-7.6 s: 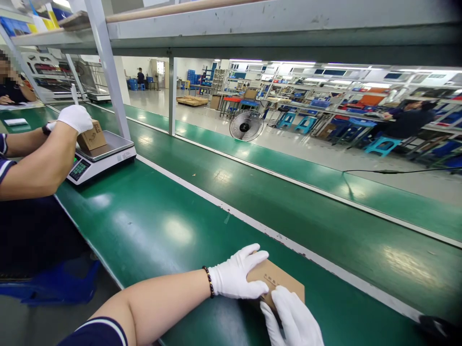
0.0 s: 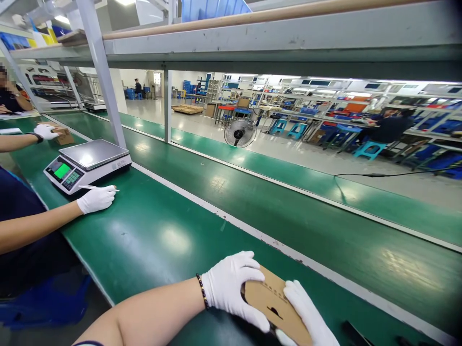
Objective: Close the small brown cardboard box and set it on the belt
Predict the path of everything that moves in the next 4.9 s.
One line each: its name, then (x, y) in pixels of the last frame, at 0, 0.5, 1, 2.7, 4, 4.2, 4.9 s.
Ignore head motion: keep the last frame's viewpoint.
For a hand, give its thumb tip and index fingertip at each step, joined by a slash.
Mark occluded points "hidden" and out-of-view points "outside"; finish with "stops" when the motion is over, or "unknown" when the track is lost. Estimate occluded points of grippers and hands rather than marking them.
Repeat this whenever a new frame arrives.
small brown cardboard box: (274, 306) (282, 297) (264, 296) (137, 149) stops
black plastic ring clamp: (355, 335) (355, 335) (355, 335) (355, 335) (268, 275) stops
left hand: (270, 340)/(264, 281) (274, 315)/(270, 290) (261, 303)/(259, 261) (263, 312)/(277, 296) (245, 262)/(251, 256) (245, 263)/(251, 258) (247, 265)/(251, 263)
right hand: (277, 332)/(286, 293) (285, 333)/(284, 306) (268, 335)/(264, 323) (223, 286)/(228, 277) (248, 278)/(256, 276) (249, 279)/(257, 280) (257, 285)/(257, 279)

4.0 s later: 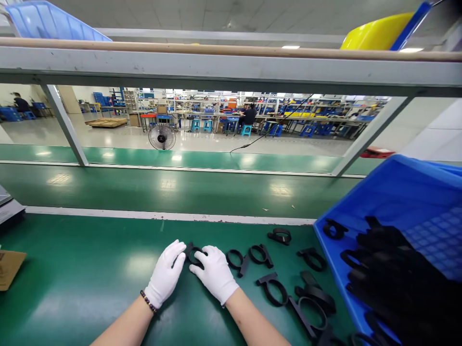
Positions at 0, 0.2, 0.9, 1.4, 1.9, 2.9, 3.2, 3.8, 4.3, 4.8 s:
black plastic ring clamp: (195, 255) (196, 256) (197, 256) (188, 244) (180, 241) (178, 243) (178, 243) (175, 247) stops
left hand: (182, 255)/(186, 247) (183, 256)/(187, 249) (185, 257)/(189, 253) (209, 308)/(230, 307) (205, 311)/(227, 310) (205, 302)/(222, 299) (203, 300)/(220, 291) (210, 320)/(232, 323) (203, 309)/(224, 298) (201, 313)/(218, 307)
right hand: (192, 266)/(197, 260) (193, 267)/(199, 263) (198, 267)/(198, 262) (189, 247)/(191, 250) (184, 244)/(184, 247) (185, 248)/(182, 249) (186, 249)/(182, 249) (181, 250)/(179, 252) (183, 256)/(179, 254) (181, 254)/(179, 255)

